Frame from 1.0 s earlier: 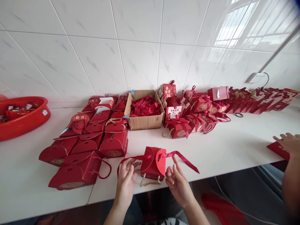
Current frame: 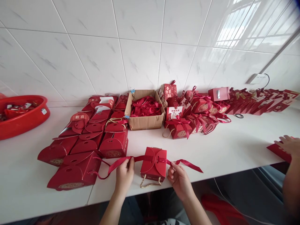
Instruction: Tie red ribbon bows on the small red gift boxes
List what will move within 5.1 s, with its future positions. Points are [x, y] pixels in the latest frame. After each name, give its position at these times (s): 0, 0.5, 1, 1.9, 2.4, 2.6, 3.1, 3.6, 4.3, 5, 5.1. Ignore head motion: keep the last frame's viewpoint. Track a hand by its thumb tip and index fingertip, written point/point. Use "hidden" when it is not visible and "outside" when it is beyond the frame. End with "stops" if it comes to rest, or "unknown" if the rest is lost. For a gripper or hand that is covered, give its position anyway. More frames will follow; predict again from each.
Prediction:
red satin ribbon: [156, 159] [156, 161] [156, 161] [157, 161] [161, 162] [163, 163] [165, 163] [164, 161] [156, 140] [152, 136] [154, 136]
left hand: [136, 159]/[134, 165] [134, 171]/[132, 176] [129, 169]/[130, 176] [117, 166]/[122, 161] [122, 144]/[124, 153] [137, 133]/[143, 134] [149, 124]/[144, 136] [149, 124]/[146, 126] [159, 127]/[157, 128] [149, 125]/[154, 131] [151, 127]/[156, 132]
right hand: [172, 161]/[174, 168] [173, 159]/[175, 163] [174, 159]/[176, 161] [196, 155]/[197, 157] [204, 134]/[201, 132] [199, 123]/[189, 125] [179, 116]/[182, 130] [175, 116]/[176, 130] [160, 131]/[158, 129] [161, 135]/[156, 138] [161, 134]/[155, 135]

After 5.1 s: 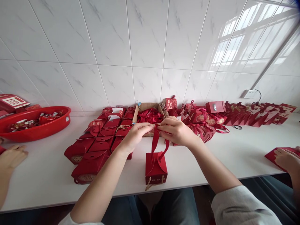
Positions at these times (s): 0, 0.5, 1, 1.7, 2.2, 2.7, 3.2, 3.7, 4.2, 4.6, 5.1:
red satin ribbon: [156, 133] [159, 131] [161, 159] [160, 159] [159, 160] [159, 160] [159, 161] [160, 155] [159, 158] stops
left hand: [155, 125]/[158, 130] [143, 128]/[148, 131] [94, 162]/[98, 159] [154, 160]/[150, 156] [156, 160]/[151, 164] [154, 160]/[144, 166] [152, 161]/[147, 155] [163, 155]/[161, 153] [151, 152]/[148, 155] [152, 154]/[147, 162] [152, 158]/[149, 160]
right hand: [161, 131]/[157, 132] [171, 126]/[172, 133] [203, 162]/[205, 166] [169, 157]/[171, 161] [164, 160]/[171, 161] [169, 157]/[174, 160] [172, 160]/[172, 166] [164, 158]/[162, 157] [162, 157]/[159, 159] [162, 157]/[161, 162] [160, 157]/[158, 159]

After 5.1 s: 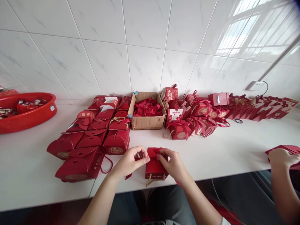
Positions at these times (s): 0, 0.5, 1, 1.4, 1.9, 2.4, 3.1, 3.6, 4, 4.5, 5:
red satin ribbon: [155, 157] [153, 158] [158, 154] [159, 147] [158, 152] [158, 153] [158, 155] [158, 155] [160, 162] stops
left hand: [149, 158]/[146, 159] [144, 155]/[141, 159] [154, 152]/[159, 158] [158, 142]/[163, 137] [159, 159]/[157, 152] [155, 157]/[156, 157] [154, 153]/[158, 156] [155, 154]/[156, 153] [154, 158]/[156, 161] [154, 160]/[156, 161] [151, 158]/[153, 160]
right hand: [158, 155]/[156, 157] [158, 155]/[156, 157] [160, 157]/[154, 158] [158, 155]/[159, 164] [158, 154]/[159, 164] [160, 153]/[159, 154] [161, 156]/[158, 157] [161, 154]/[158, 163] [165, 156]/[161, 157] [167, 157]/[163, 150] [163, 155]/[156, 154]

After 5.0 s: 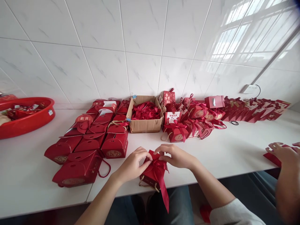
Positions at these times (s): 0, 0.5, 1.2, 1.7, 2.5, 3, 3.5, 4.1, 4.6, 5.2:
red satin ribbon: [158, 165] [158, 167] [159, 165] [159, 162] [159, 162] [159, 162] [158, 163] [160, 159] [155, 164] [153, 163]
left hand: [149, 161]/[151, 163] [151, 162]/[150, 165] [150, 158]/[148, 161] [156, 158]/[150, 161] [156, 161]/[151, 163] [156, 159]/[149, 163] [156, 162]/[149, 164] [152, 157]/[150, 166] [151, 154]/[151, 161] [148, 155]/[149, 162]
right hand: [160, 158]/[154, 156] [163, 159]/[152, 168] [163, 158]/[153, 163] [160, 157]/[160, 158] [162, 151]/[162, 155] [159, 155]/[164, 158] [161, 155]/[166, 156] [162, 150]/[161, 149] [154, 164]/[155, 162] [155, 164]/[156, 163]

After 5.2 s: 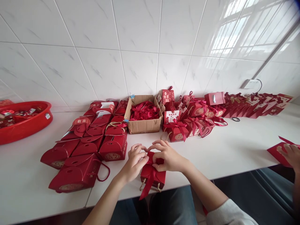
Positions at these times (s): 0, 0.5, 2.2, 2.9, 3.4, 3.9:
small red gift box with rope handles: [153, 171] [152, 168] hidden hidden [203, 119] [202, 120]
red satin ribbon: [152, 166] [154, 162] hidden hidden [205, 111] [205, 112]
left hand: [148, 157]/[149, 164] [138, 163]/[140, 163] [148, 173]/[148, 180] stops
right hand: [155, 166]/[156, 165] [167, 191]/[173, 152] unknown

